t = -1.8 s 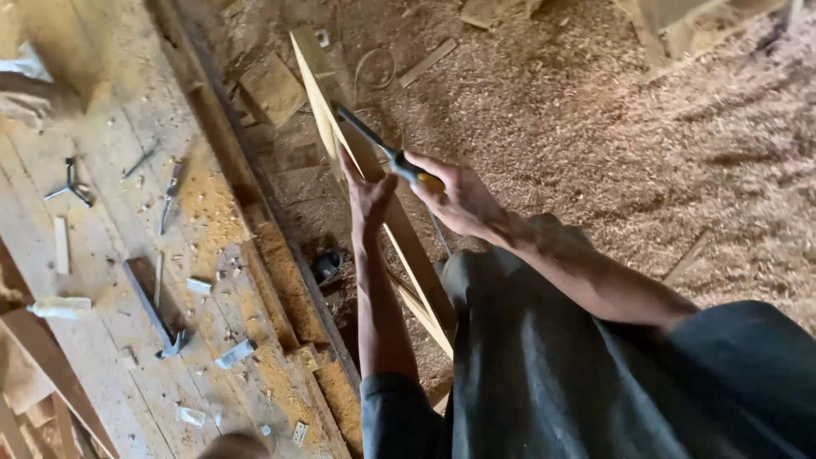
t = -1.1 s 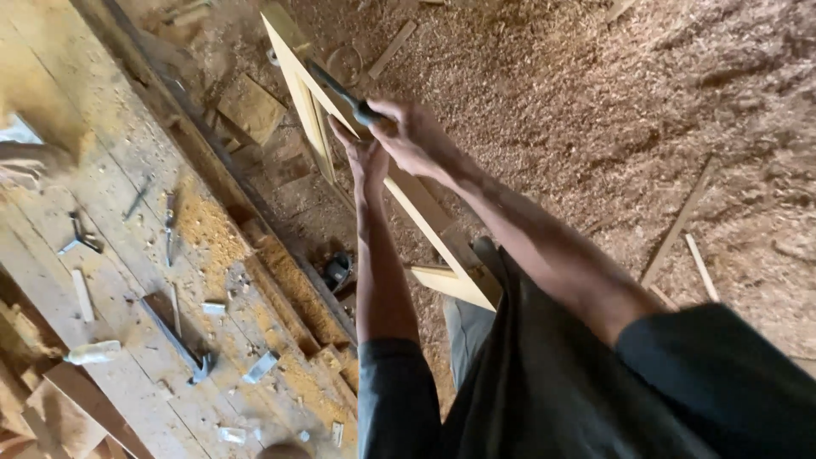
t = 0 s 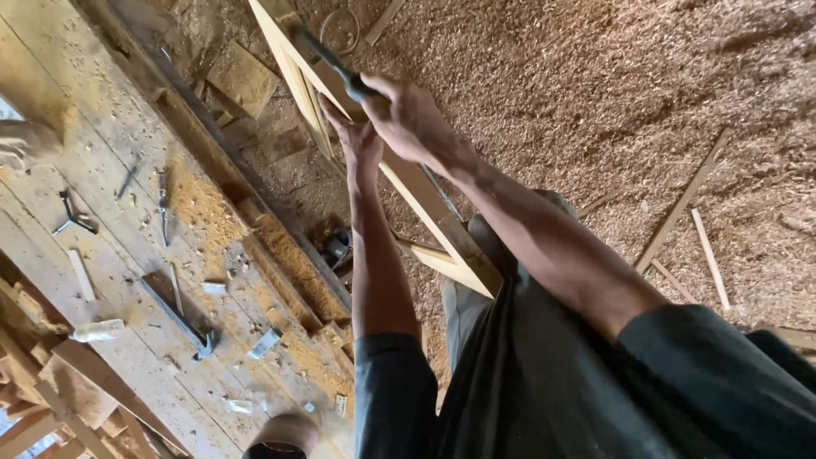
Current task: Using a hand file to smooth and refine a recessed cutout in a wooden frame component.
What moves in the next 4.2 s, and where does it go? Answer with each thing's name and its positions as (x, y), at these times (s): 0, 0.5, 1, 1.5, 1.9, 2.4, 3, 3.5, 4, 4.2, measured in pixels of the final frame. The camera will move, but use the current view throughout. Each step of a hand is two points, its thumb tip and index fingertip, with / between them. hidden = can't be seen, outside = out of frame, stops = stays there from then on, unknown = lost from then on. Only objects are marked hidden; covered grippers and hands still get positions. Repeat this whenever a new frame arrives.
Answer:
hand file with black and yellow handle: (344, 74) (339, 69) (350, 91) (346, 109) (333, 80) (330, 93) (315, 85) (318, 100) (336, 129) (458, 81)
light wooden frame: (383, 153) (382, 147) (380, 155) (375, 164) (377, 159) (369, 157) (370, 164) (364, 167) (346, 169) (331, 190)
left hand: (382, 107)/(315, 96) (381, 104)/(314, 96) (377, 102)/(311, 99) (371, 105)/(307, 102) (372, 113)/(307, 104) (376, 108)/(304, 96) (369, 120)/(300, 108) (365, 126)/(294, 114) (355, 137)/(289, 116) (332, 146)/(265, 121)
right hand: (366, 101)/(354, 87) (364, 100)/(351, 88) (373, 111)/(362, 94) (366, 125)/(354, 108) (358, 109)/(346, 91) (340, 96)/(331, 80) (339, 109)/(330, 90) (335, 118)/(326, 108) (374, 146)/(358, 129) (471, 115)/(481, 108)

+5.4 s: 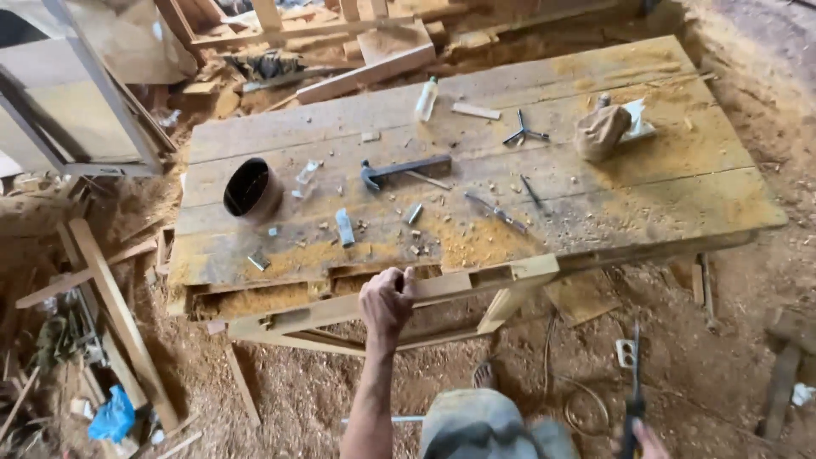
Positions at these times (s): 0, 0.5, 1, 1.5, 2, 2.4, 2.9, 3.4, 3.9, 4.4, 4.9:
hand file with black and yellow handle: (636, 393) (595, 277) (567, 271) (566, 265) (567, 263) (565, 267) (579, 263) (567, 263) (591, 256) (577, 260) (603, 254)
light wooden frame: (395, 303) (389, 319) (426, 298) (430, 289) (426, 285) (429, 281) (430, 284) (429, 282) (431, 286) stops
left hand: (409, 267)/(404, 283) (397, 306)/(387, 313) (404, 300)/(395, 300) (399, 301)/(383, 305) (400, 293)/(380, 312) (398, 292)/(380, 303) (402, 293)/(379, 310) (403, 295)/(384, 304) (404, 299)/(382, 314) (405, 296)/(382, 310) (410, 305)/(384, 318)
right hand: (635, 400)/(619, 409) (655, 285)/(625, 263) (620, 264)/(590, 254) (616, 259)/(585, 249) (616, 262)/(586, 246) (621, 260)/(589, 246) (628, 259)/(595, 244) (615, 263)/(584, 247) (650, 253)/(612, 236) (629, 260)/(596, 244) (659, 248)/(622, 233)

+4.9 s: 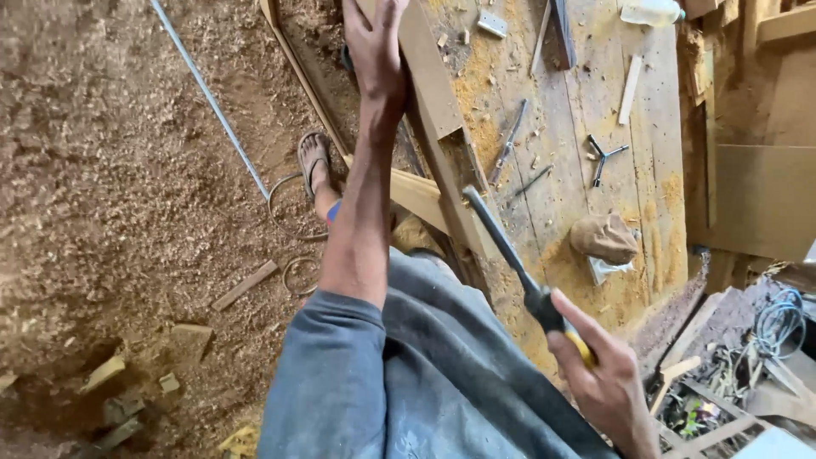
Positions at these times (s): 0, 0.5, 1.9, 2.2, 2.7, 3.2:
hand file with black and yellow handle: (527, 279) (518, 275) (522, 263) (510, 253) (591, 277) (502, 284)
light wooden frame: (422, 59) (424, 62) (422, 57) outside outside outside
left hand: (389, 4)/outside outside outside outside (415, 46)/(431, 27) (471, 171)/(410, 87)
right hand: (559, 340)/(560, 295) (542, 330)/(547, 287) (543, 321)/(550, 279) (528, 305)/(532, 267) (615, 312)/(603, 282) (497, 290)/(490, 295)

